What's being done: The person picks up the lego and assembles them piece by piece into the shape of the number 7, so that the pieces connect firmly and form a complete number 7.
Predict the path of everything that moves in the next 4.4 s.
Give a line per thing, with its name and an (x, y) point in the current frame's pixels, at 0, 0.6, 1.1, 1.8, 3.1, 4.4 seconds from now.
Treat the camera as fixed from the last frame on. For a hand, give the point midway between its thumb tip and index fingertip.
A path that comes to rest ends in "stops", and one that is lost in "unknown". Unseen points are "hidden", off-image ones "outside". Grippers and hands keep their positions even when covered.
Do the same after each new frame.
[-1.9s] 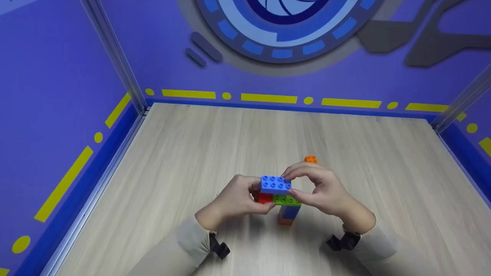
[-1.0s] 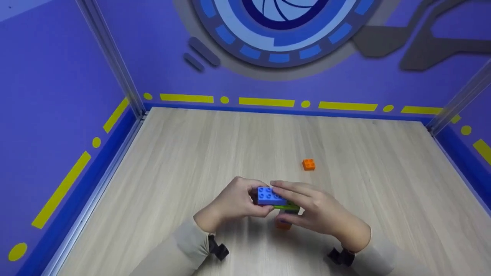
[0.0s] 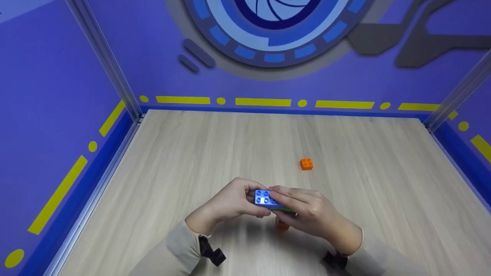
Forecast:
right hand: (273, 205) (273, 205) (274, 205) (275, 206) (318, 157) (311, 170)

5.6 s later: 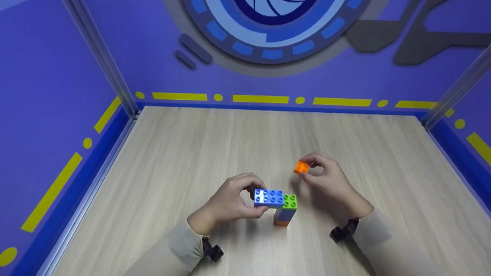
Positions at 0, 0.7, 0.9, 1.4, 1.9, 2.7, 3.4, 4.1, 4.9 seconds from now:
light blue 2x4 brick: (269, 198) (269, 197) (269, 197) (269, 198) (269, 198) (268, 199) (269, 198) (268, 199) (269, 184)
small orange 2x2 brick: (302, 167) (298, 179) (297, 186) (292, 198) (291, 198) (290, 199) (291, 198) (291, 199) (291, 185)
left hand: (268, 203) (268, 203) (269, 203) (269, 202) (269, 202) (269, 203) (269, 204) (265, 205) (263, 188)
right hand: (302, 171) (298, 182) (297, 189) (293, 200) (290, 198) (288, 199) (290, 201) (290, 201) (293, 187)

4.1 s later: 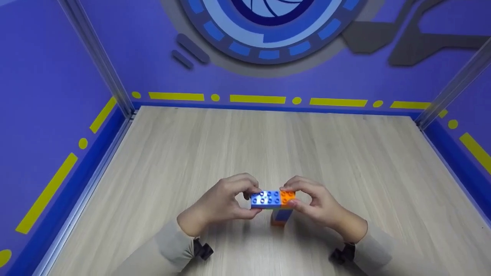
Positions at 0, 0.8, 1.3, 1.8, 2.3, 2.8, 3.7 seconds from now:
light blue 2x4 brick: (265, 199) (266, 183) (264, 164) (262, 154) (261, 150) stops
small orange 2x2 brick: (288, 199) (288, 185) (283, 165) (279, 155) (279, 151) (275, 149) (274, 152)
multicolored lego stack: (281, 215) (281, 206) (279, 189) (277, 179) (275, 175) stops
left hand: (262, 205) (260, 188) (259, 171) (258, 160) (255, 155) stops
right hand: (287, 201) (290, 187) (289, 169) (287, 160) (286, 158) (283, 156) (282, 160)

